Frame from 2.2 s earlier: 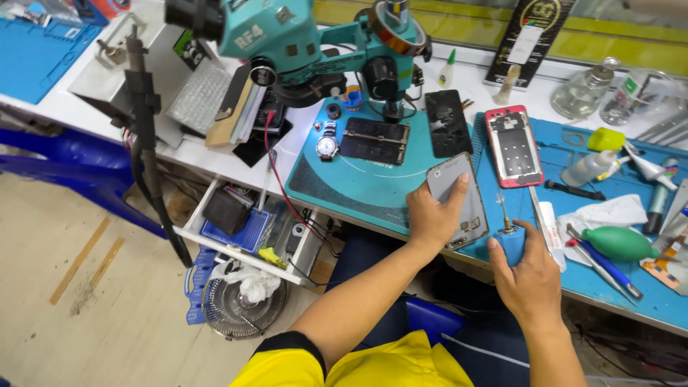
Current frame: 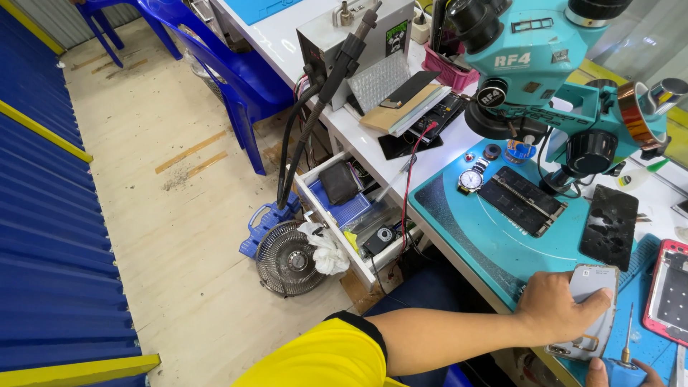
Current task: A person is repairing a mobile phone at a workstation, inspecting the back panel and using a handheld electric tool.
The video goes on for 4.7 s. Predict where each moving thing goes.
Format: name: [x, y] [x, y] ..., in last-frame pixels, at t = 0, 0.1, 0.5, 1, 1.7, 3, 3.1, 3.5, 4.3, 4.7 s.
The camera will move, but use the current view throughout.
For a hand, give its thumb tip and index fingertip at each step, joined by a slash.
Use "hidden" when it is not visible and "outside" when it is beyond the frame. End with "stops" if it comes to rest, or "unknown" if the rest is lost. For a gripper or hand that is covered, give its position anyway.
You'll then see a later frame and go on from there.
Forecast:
gray phone display panel: [586, 312] [583, 304] [581, 300] [583, 300] [583, 299] [581, 298] [580, 296] [581, 296] [575, 294] [574, 294]
left hand: [603, 289]/[573, 310] [602, 287]/[574, 306] [606, 281]/[581, 294] [610, 282]/[585, 292] [610, 282]/[583, 291] [605, 279]/[585, 286] [604, 279]/[585, 286] [605, 278]/[586, 284] [597, 277]/[582, 282] [596, 277]/[581, 281]

